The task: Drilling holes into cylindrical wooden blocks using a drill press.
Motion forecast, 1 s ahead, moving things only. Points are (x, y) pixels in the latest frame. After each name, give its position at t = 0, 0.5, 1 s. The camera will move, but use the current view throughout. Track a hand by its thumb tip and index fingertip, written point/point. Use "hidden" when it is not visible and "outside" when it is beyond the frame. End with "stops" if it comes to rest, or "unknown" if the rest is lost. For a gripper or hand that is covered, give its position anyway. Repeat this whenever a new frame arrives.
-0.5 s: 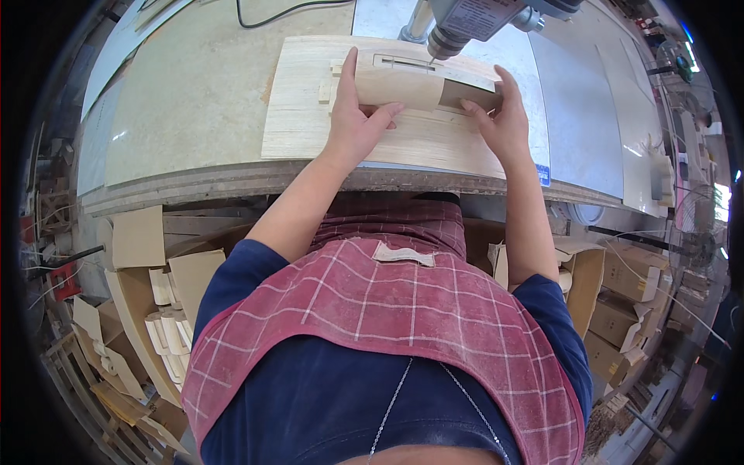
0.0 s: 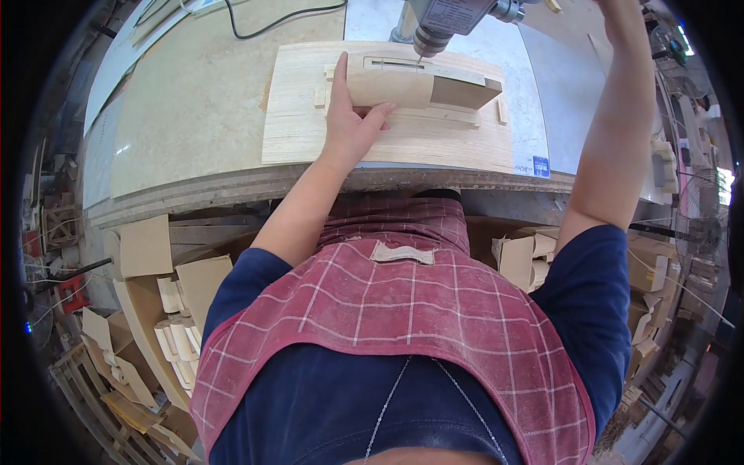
drill press feed handle: hidden outside (556, 38)
left hand: (390, 107)/(343, 57) (391, 105)/(345, 56) (407, 101)/(360, 48)

